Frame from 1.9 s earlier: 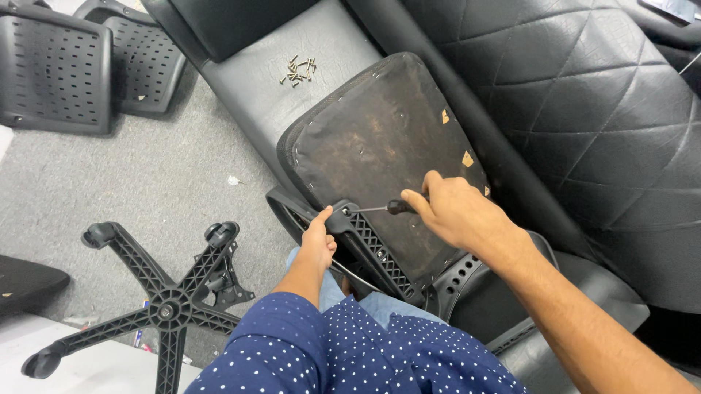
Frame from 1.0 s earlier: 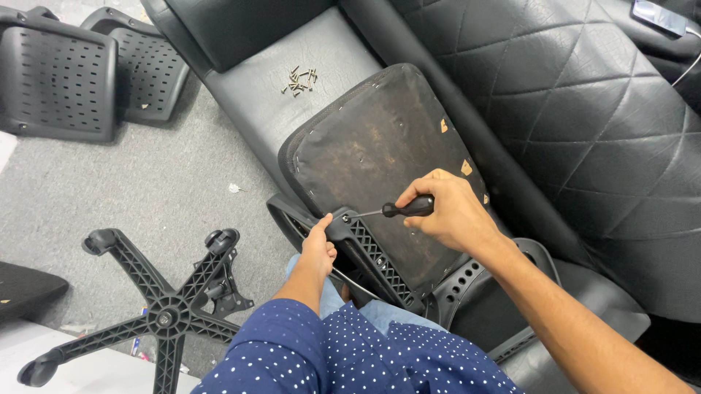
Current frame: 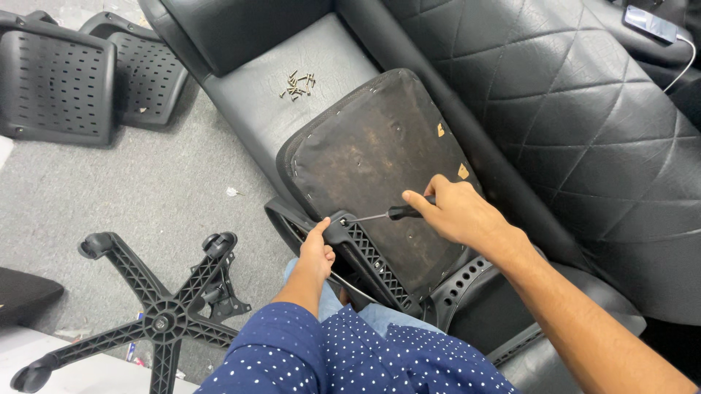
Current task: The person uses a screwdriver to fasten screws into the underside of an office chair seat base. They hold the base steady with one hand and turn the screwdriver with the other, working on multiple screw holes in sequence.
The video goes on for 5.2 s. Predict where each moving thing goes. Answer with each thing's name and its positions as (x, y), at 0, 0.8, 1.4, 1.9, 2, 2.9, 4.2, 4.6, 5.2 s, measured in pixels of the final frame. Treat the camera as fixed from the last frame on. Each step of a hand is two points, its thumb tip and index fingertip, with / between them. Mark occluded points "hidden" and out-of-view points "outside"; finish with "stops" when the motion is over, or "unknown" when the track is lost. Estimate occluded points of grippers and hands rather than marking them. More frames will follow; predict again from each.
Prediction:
right hand: (410, 204)/(432, 196) (409, 207)/(417, 195) (412, 216)/(420, 199) (412, 212)/(430, 203) (406, 218)/(419, 201) (408, 224)/(406, 207) (407, 223)/(414, 207) (405, 215)/(423, 204) (396, 208)/(407, 200)

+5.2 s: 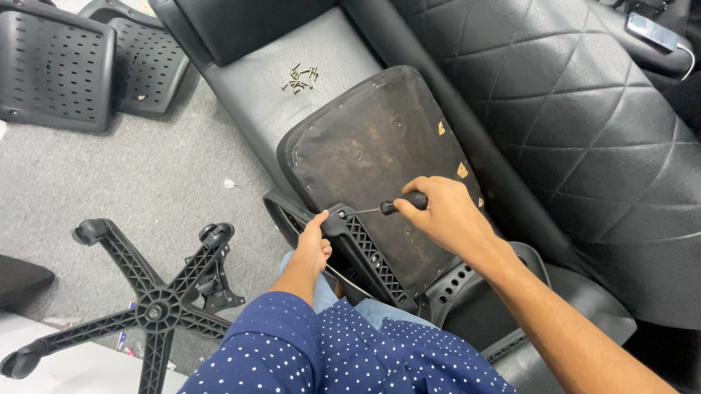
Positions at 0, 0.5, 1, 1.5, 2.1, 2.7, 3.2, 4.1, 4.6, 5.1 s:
right hand: (397, 203)/(409, 195) (407, 195)/(432, 193) (411, 214)/(412, 197) (409, 205)/(419, 208) (410, 206)/(419, 209) (405, 208)/(418, 209) (405, 219)/(404, 201) (399, 204)/(417, 207) (403, 214)/(425, 196) (397, 218)/(404, 191)

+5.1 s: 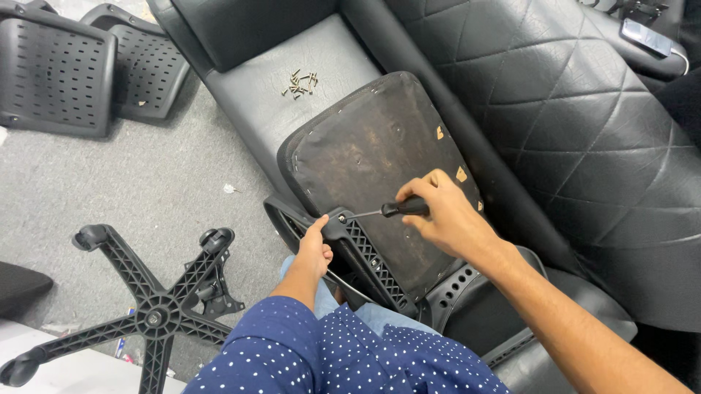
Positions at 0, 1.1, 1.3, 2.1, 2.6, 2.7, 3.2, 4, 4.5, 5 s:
right hand: (396, 222)/(403, 196) (408, 194)/(429, 198) (406, 188)/(427, 191) (401, 208)/(418, 196) (402, 207)/(417, 200) (402, 208)/(416, 201) (401, 194)/(415, 197) (407, 206)/(424, 208) (401, 213)/(426, 203) (402, 209)/(421, 192)

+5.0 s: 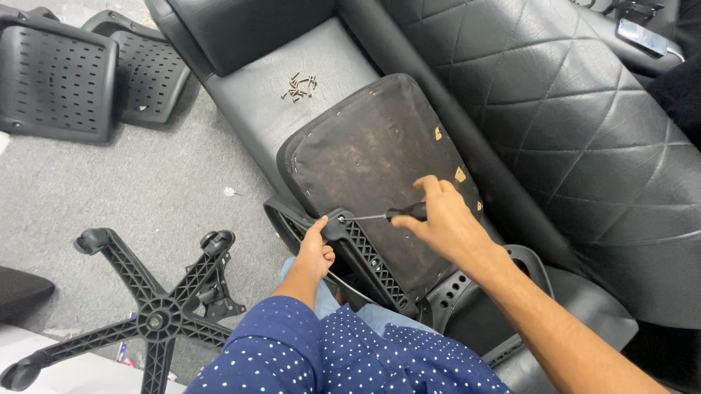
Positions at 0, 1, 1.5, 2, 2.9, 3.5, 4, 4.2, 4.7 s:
right hand: (401, 208)/(420, 191) (404, 224)/(409, 206) (404, 220)/(414, 205) (402, 207)/(425, 203) (407, 228)/(411, 208) (410, 224)/(407, 207) (405, 214)/(416, 200) stops

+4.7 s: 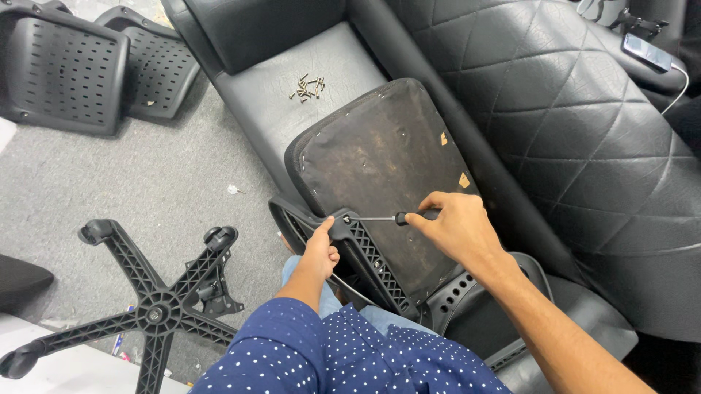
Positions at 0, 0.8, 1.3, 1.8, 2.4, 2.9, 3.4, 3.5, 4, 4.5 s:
right hand: (409, 218)/(424, 210) (410, 214)/(427, 209) (405, 221)/(427, 195) (409, 228)/(412, 201) (410, 229)/(410, 209) (404, 226)/(408, 209) (406, 212)/(428, 208) (405, 216)/(420, 204) (408, 209)/(433, 202) (404, 224)/(413, 193)

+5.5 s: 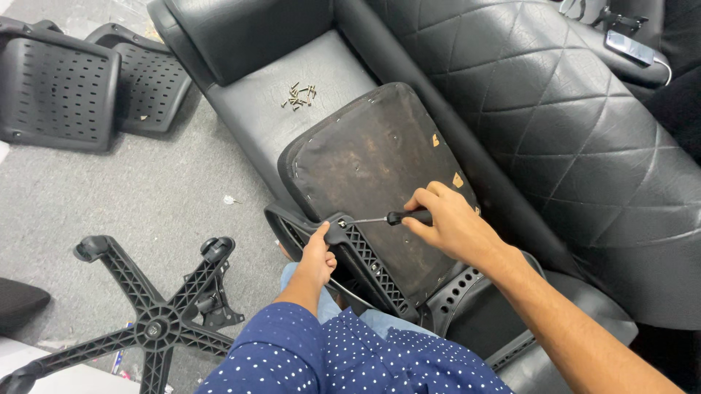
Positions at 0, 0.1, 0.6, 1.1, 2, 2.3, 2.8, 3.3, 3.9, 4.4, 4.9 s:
left hand: (326, 223)/(331, 235) (325, 222)/(331, 235) (326, 221)/(330, 233) (327, 221)/(330, 233) (327, 221)/(329, 233) (327, 222)/(331, 234) (327, 221)/(332, 233) (328, 222)/(329, 233) (328, 221)/(333, 232) (336, 222)/(327, 239) (343, 223)/(333, 241)
right hand: (408, 223)/(413, 210) (410, 229)/(409, 216) (404, 224)/(409, 206) (410, 208)/(432, 199) (403, 217)/(412, 201) (404, 223)/(404, 198) (405, 232)/(406, 214) (418, 201)/(434, 208) (414, 231)/(405, 221) (414, 222)/(425, 211) (411, 221)/(421, 220)

